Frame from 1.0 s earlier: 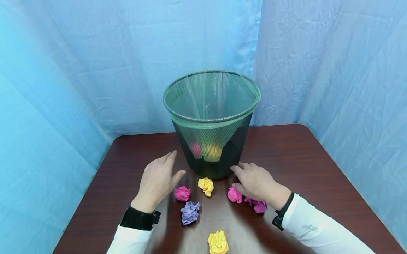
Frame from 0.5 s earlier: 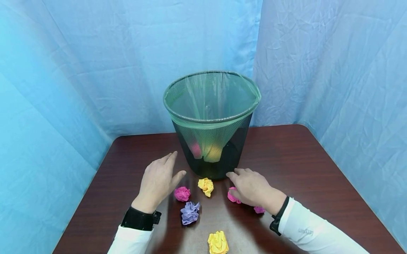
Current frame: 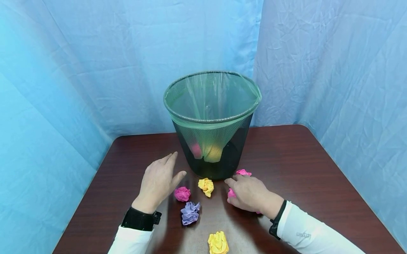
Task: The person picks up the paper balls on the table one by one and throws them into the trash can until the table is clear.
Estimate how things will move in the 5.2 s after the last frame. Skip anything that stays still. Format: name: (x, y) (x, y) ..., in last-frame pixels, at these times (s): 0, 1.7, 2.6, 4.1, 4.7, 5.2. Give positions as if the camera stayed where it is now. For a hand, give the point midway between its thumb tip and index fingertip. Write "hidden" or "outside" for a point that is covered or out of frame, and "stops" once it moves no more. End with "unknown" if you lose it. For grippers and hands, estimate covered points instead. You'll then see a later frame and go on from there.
pink crumpled paper ball: (232, 194) (232, 199) (232, 191) (238, 173) (240, 167) (243, 161)
right hand: (228, 190) (231, 200) (232, 193) (236, 175) (239, 169) (242, 162)

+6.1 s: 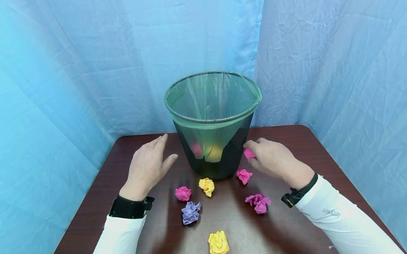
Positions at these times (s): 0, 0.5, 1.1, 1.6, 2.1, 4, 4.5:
pink crumpled paper ball: (250, 153) (255, 147) (260, 140) (260, 135) (261, 132) (275, 91) (258, 87)
right hand: (249, 154) (253, 147) (257, 140) (257, 136) (259, 132) (271, 88) (256, 84)

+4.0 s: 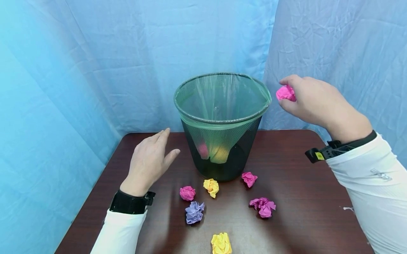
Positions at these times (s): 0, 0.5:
pink crumpled paper ball: (286, 94) (269, 90)
right hand: (282, 91) (267, 86)

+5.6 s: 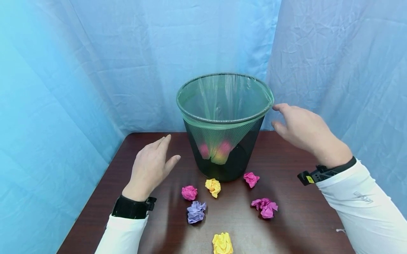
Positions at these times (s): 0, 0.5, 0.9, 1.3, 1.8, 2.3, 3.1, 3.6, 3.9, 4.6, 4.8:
pink crumpled paper ball: (189, 193) (189, 193) (189, 193) (189, 193) (189, 193) (189, 193) (189, 193) (191, 193) (191, 193) (185, 190) (182, 187)
left hand: (175, 147) (176, 150) (178, 154) (181, 161) (185, 169) (187, 175) (191, 188) (193, 192) (194, 192) (187, 188) (183, 185)
right hand: (274, 115) (273, 123) (271, 128) (268, 130) (266, 135) stops

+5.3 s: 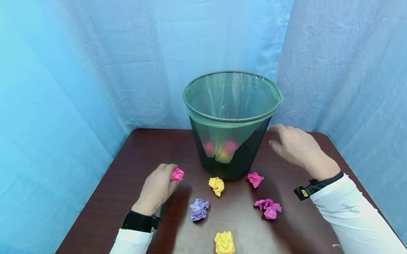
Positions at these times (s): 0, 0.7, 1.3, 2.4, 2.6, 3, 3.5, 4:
pink crumpled paper ball: (177, 174) (168, 156) (164, 143) (165, 119) (167, 115) (173, 107) (182, 101) (194, 96)
left hand: (179, 175) (170, 156) (167, 143) (168, 118) (171, 115) (178, 108) (186, 101) (197, 96)
right hand: (271, 135) (273, 129) (275, 126) (279, 120) (280, 119) (282, 116) (283, 112) (284, 109)

